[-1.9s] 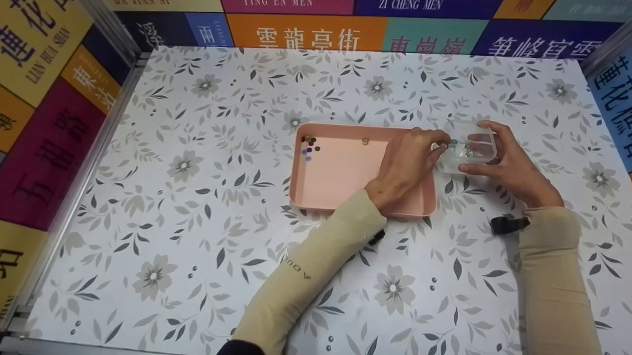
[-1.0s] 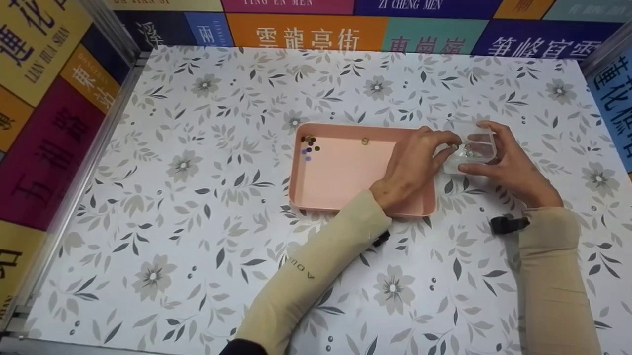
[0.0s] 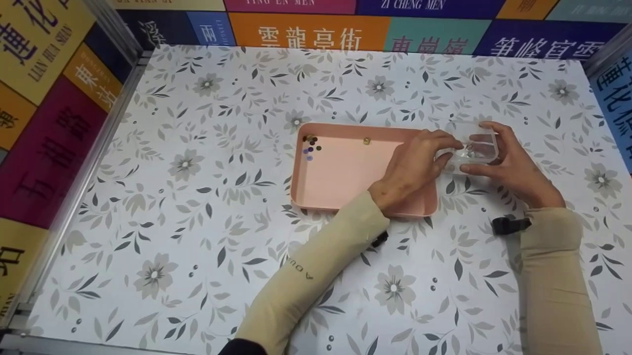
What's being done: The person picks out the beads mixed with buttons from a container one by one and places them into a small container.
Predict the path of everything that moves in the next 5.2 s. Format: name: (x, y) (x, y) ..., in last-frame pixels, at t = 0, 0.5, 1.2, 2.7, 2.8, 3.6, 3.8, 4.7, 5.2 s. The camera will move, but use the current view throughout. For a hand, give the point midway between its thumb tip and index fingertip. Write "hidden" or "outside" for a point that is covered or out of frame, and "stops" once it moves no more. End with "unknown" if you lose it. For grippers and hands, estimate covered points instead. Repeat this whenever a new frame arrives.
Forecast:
yellowish translucent bead: (366, 141) (366, 141) (366, 141) hidden hidden hidden hidden (416, 149) (433, 148)
left hand: (461, 147) (459, 148) (434, 140) (397, 139) (396, 141) (388, 144) (388, 147) (418, 147) (436, 144)

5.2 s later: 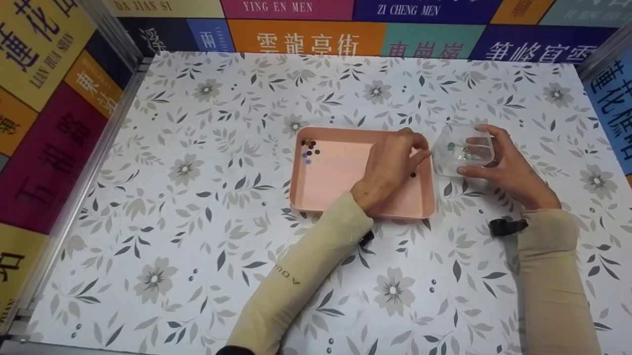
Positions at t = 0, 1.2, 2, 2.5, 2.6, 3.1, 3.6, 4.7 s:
yellowish translucent bead: (430, 151) (458, 147) (454, 151) hidden hidden hidden hidden hidden
left hand: (433, 147) (461, 142) (457, 148) (448, 145) (443, 145) (417, 140) (390, 140) (346, 134)

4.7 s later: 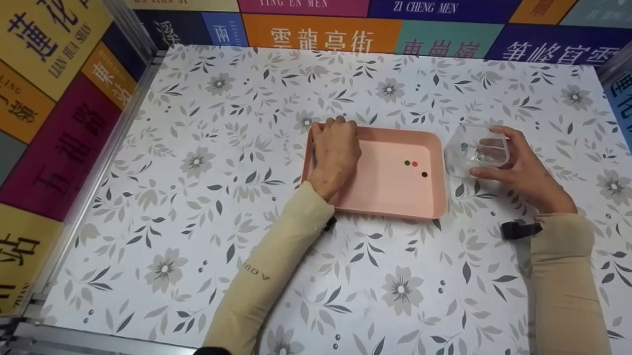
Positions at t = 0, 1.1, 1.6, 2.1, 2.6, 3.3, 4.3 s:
left hand: (358, 132) (332, 129) (331, 130) (336, 129) (353, 127) (373, 125) (407, 128)

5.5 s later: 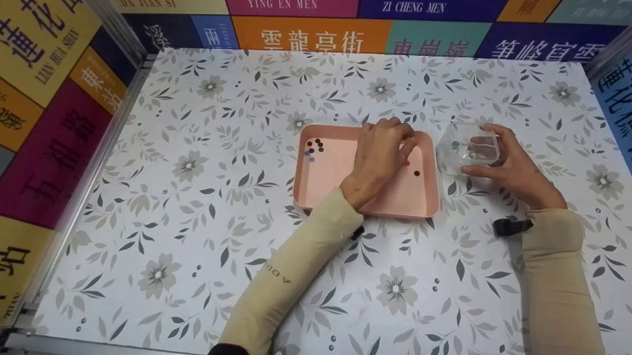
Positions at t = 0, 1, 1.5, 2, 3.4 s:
amber bead: (416, 139) (432, 140) (440, 139) hidden hidden
left hand: (420, 135) (436, 136) (444, 135) (458, 139) (460, 144)

